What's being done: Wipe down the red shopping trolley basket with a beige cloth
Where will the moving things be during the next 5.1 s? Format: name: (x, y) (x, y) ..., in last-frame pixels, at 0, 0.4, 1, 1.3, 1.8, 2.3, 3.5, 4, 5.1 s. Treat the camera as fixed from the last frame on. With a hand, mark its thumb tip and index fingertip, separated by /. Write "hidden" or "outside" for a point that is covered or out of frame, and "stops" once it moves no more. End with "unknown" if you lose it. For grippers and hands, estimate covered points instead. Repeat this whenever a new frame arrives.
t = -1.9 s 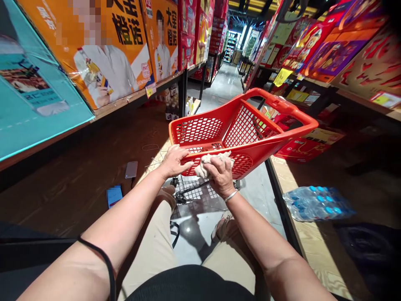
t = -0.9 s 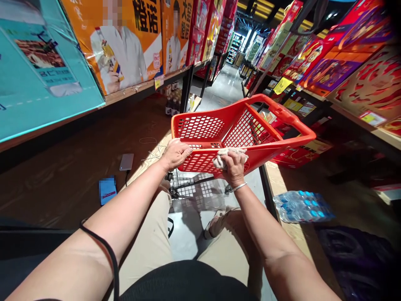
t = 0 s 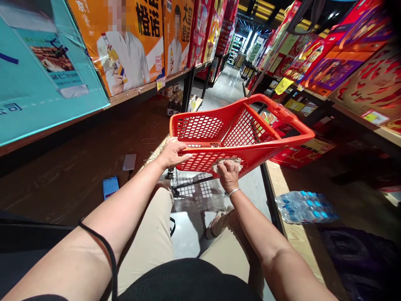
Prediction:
beige cloth: (227, 166) (212, 159) (249, 156) (229, 171) (239, 165) (258, 156) (245, 152) (292, 147) (251, 165)
left hand: (191, 155)/(184, 155) (191, 152)/(184, 155) (192, 154)/(183, 156) (191, 151)/(183, 155) (210, 161)/(210, 144) (204, 154)/(206, 142) (204, 156)/(206, 146) stops
right hand: (223, 167)/(218, 164) (210, 166)/(202, 157) (237, 161)/(235, 153) (228, 176)/(221, 172) (237, 168)/(233, 163) (247, 158)/(250, 152) (240, 155)/(236, 145) (282, 150)/(278, 144) (247, 172)/(244, 164)

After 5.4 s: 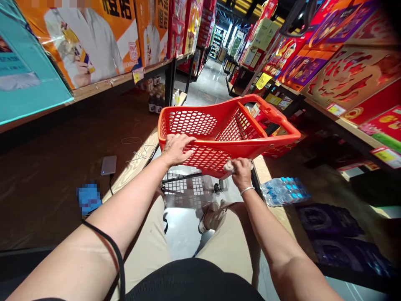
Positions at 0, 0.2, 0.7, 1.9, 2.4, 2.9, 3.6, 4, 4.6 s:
beige cloth: (237, 166) (242, 158) (250, 149) (227, 140) (276, 136) (256, 139) (299, 156) (241, 164) (261, 157)
left hand: (193, 151)/(195, 140) (193, 151)/(195, 140) (191, 150)/(194, 139) (192, 149)/(195, 139) (188, 145)/(194, 136) (210, 150)/(217, 135) (221, 148)/(227, 136) (216, 148)/(224, 137) (215, 147)/(222, 136)
right hand: (235, 168)/(231, 163) (239, 163)/(237, 156) (243, 156)/(242, 148) (228, 143)/(226, 140) (274, 140)/(272, 137) (256, 144)/(253, 139) (299, 161)/(289, 150) (234, 173)/(226, 166) (255, 168)/(244, 158)

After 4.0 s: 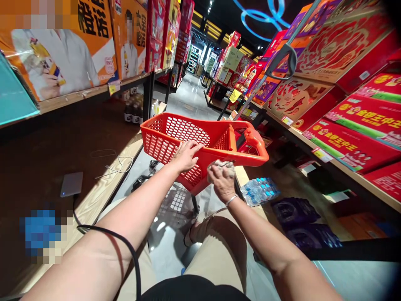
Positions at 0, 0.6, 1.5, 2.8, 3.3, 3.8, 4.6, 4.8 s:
red shopping trolley: (197, 150) (197, 149) (190, 143) (182, 143) (180, 144) (184, 145) (188, 144) (189, 144)
beige cloth: (221, 170) (236, 163) (237, 156) (231, 130) (215, 139) (238, 126) (239, 159) (244, 162)
left hand: (197, 157)/(204, 146) (196, 156)/(202, 146) (214, 165)/(216, 146) (196, 157)/(201, 147) (192, 161)/(198, 150) (194, 161)/(199, 149) (196, 155)/(201, 146) (198, 155)/(201, 146)
right hand: (215, 179)/(207, 173) (231, 173)/(222, 164) (231, 168)/(227, 155) (225, 137)/(230, 135) (210, 135)/(211, 132) (233, 129)/(238, 129) (233, 173)/(225, 170) (235, 174)/(235, 170)

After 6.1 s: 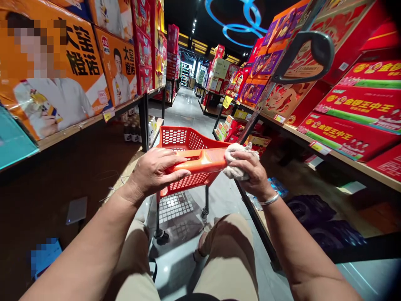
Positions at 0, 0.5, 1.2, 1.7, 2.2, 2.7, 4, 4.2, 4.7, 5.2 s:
red shopping trolley: (190, 161) (185, 159) (179, 159) (176, 161) (175, 160) (171, 159) (169, 158) (171, 159) (173, 160) (186, 161)
beige cloth: (239, 161) (222, 162) (224, 165) (228, 166) (217, 171) (200, 180) (196, 171) (200, 160) (202, 161) (199, 165)
left hand: (187, 172)/(185, 162) (186, 165)/(188, 152) (193, 167)/(194, 149) (189, 168)/(190, 156) (181, 167)/(176, 156) (191, 175)/(189, 163) (169, 168)/(163, 166) (170, 170)/(164, 168) (176, 169)/(163, 166) (176, 166)/(181, 157)
right hand: (232, 172)/(230, 165) (218, 175)/(210, 164) (220, 178)/(213, 168) (225, 167)/(223, 159) (215, 173)/(217, 168) (193, 187)/(196, 184) (190, 179)/(193, 173) (193, 170)/(197, 160) (194, 167)/(196, 157) (193, 172)/(193, 161)

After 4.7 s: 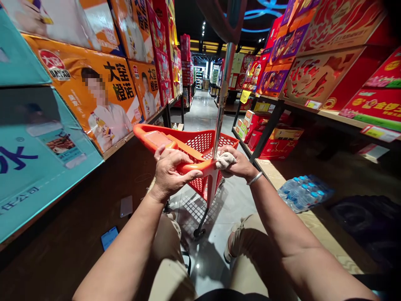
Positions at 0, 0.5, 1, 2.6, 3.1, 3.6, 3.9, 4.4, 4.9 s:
red shopping trolley: (197, 161) (210, 160) (214, 164) (216, 154) (214, 150) (218, 150) (218, 156) stops
beige cloth: (225, 160) (222, 163) (229, 169) (199, 155) (209, 174) (203, 168) (203, 140) (191, 153) (197, 141)
left hand: (201, 169)/(190, 166) (201, 165)/(205, 157) (189, 164)/(187, 161) (193, 161)/(194, 153) (190, 165)/(195, 149) (202, 160)/(199, 160) (196, 151)/(187, 142) (197, 157)/(188, 144) (198, 157)/(189, 147)
right hand: (217, 166)/(219, 156) (217, 170)/(216, 160) (227, 173)/(223, 167) (192, 155)/(185, 156) (209, 181)/(207, 182) (202, 171)/(200, 171) (202, 140)/(202, 135) (192, 162)/(187, 153) (195, 148)/(194, 134)

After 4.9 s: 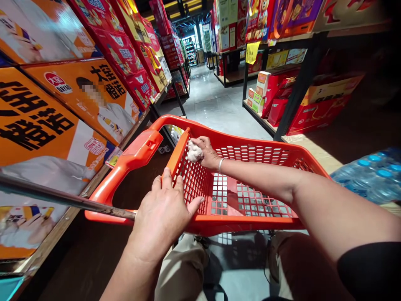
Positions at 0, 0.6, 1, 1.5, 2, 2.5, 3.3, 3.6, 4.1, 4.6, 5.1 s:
red shopping trolley: (229, 181) (225, 180) (223, 177) (223, 178) (222, 176) (224, 173) (222, 175) (217, 178) (208, 185) (206, 192) (204, 189)
beige cloth: (195, 151) (195, 184) (200, 169) (205, 165) (204, 200) (203, 183) (235, 154) (229, 145) (217, 140) (228, 154) (256, 168)
left hand: (197, 195)/(179, 178) (195, 195)/(177, 175) (197, 195)/(179, 176) (186, 195)/(179, 177) (187, 193)/(180, 177) (183, 180)/(182, 166) (217, 186)/(218, 173) (208, 185)/(214, 176) (202, 194)/(209, 182) (189, 195)/(200, 181) (189, 193)/(199, 180)
right hand: (195, 161)/(189, 143) (200, 199)/(194, 203) (203, 177)/(195, 166) (208, 173)/(201, 170) (203, 207)/(201, 196) (200, 184)/(200, 174) (230, 163)/(231, 168) (224, 159)/(221, 162) (214, 154)/(213, 157) (208, 164)/(207, 160) (246, 184)/(248, 186)

